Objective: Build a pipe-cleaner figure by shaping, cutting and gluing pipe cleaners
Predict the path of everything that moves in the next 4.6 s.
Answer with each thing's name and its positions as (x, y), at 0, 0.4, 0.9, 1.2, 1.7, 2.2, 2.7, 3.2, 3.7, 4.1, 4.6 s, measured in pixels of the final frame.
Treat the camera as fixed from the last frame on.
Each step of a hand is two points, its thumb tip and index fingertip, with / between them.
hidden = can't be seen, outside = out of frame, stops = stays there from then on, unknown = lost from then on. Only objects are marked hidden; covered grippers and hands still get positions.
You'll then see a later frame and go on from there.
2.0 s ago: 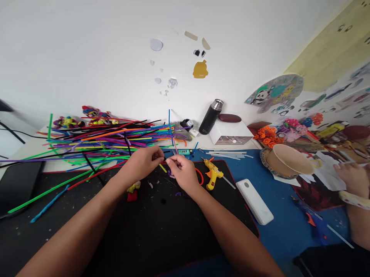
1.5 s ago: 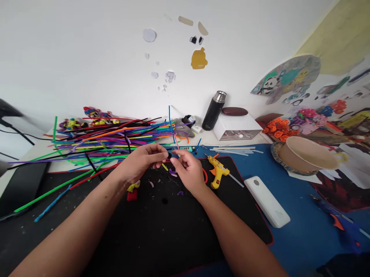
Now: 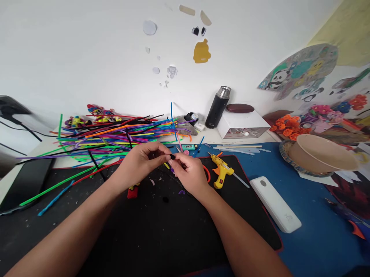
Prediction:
left hand: (173, 156)/(171, 157) (167, 152)/(169, 156) (169, 154)/(172, 158) (170, 154)/(172, 158) (171, 152)/(171, 149) (175, 158)/(166, 165) (173, 164)/(162, 169) (174, 163)/(164, 169) (175, 162)/(164, 169) stops
right hand: (169, 160)/(171, 168) (174, 152)/(171, 155) (173, 155)/(172, 154) (172, 155)/(171, 156) (171, 157)/(172, 156) (168, 162)/(170, 159) (165, 164)/(164, 159) (166, 163)/(169, 161) (165, 164)/(168, 162) (164, 165)/(170, 165) (165, 164)/(171, 165)

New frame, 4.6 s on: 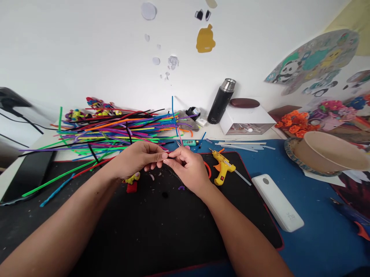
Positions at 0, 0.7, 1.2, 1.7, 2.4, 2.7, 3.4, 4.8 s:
left hand: (176, 160)/(163, 164) (175, 160)/(164, 163) (173, 151)/(164, 157) (169, 155)/(173, 152) (170, 155)/(171, 155) (170, 155)/(171, 155) (172, 155)/(171, 154) (172, 153)/(172, 150)
right hand: (164, 159)/(170, 161) (164, 159)/(171, 161) (170, 151)/(172, 158) stops

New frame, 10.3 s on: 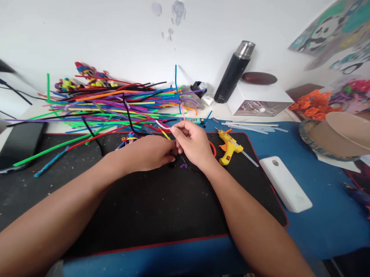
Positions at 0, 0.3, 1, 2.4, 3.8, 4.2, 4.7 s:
left hand: (169, 156)/(170, 157) (170, 159)/(169, 162) (168, 132)/(162, 131) (173, 120)/(167, 122) (176, 130)/(174, 125) (174, 128)/(170, 125) (174, 128)/(170, 126)
right hand: (169, 126)/(172, 133) (168, 127)/(171, 133) (169, 126)/(172, 131) (174, 121)/(177, 128) (172, 123)/(174, 130) (172, 121)/(172, 129) (173, 120)/(172, 129)

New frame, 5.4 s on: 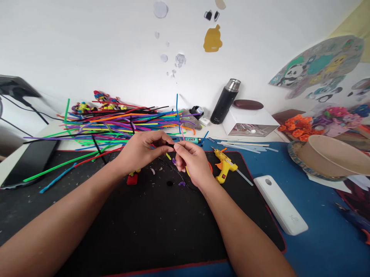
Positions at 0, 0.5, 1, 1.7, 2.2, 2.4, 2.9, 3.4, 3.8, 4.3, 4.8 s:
short black pipe cleaner piece: (172, 145) (171, 146) (173, 143) (172, 143) (174, 146) (174, 145) (169, 136) (155, 125) (151, 121) (144, 118) (162, 134)
red and yellow scissors: (191, 171) (191, 171) (191, 171) (191, 171) (191, 171) (191, 171) (191, 171) (188, 163) (190, 162) (192, 162) (179, 160)
left hand: (174, 149)/(172, 147) (174, 149)/(172, 147) (176, 148)/(171, 145) (172, 144)/(169, 148) (176, 148)/(171, 153) (176, 147)/(171, 151) (169, 138)/(162, 145) (154, 126)/(151, 136) (149, 122)/(147, 133) (145, 120)/(142, 131) (164, 133)/(160, 140)
right hand: (173, 143)/(173, 150) (172, 144)/(173, 150) (176, 142)/(177, 148) (174, 142)/(173, 146) (176, 141)/(176, 146) (177, 141)/(176, 146) (179, 139)/(178, 145) (186, 152)/(187, 151) (194, 168)/(192, 158) (198, 167)/(194, 159) (182, 159)/(184, 154)

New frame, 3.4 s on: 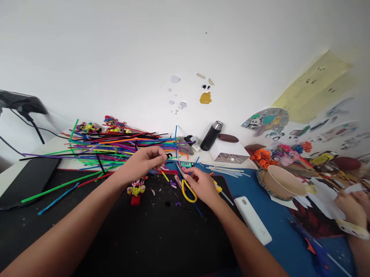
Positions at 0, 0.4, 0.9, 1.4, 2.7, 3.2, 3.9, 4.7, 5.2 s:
short black pipe cleaner piece: (169, 155) (167, 153) (164, 151) (174, 162) (167, 151) (174, 164) (175, 170) stops
red and yellow scissors: (186, 185) (186, 184) (187, 184) (185, 182) (176, 196) (179, 196) (180, 198) (187, 194) (184, 193)
left hand: (169, 156)/(164, 163) (167, 154)/(161, 160) (167, 154)/(159, 159) (177, 162)/(170, 166) (168, 151)/(163, 158) (174, 166)/(170, 169) (175, 171)/(173, 175) (174, 168)/(169, 171) (178, 168)/(172, 173)
right hand: (184, 175)/(184, 174) (189, 189)/(186, 180) (192, 189)/(188, 181) (187, 181)/(186, 177) (174, 186)/(165, 188) (172, 182)/(167, 184) (170, 184)/(169, 191) (176, 194)/(184, 195) (181, 183)/(178, 181)

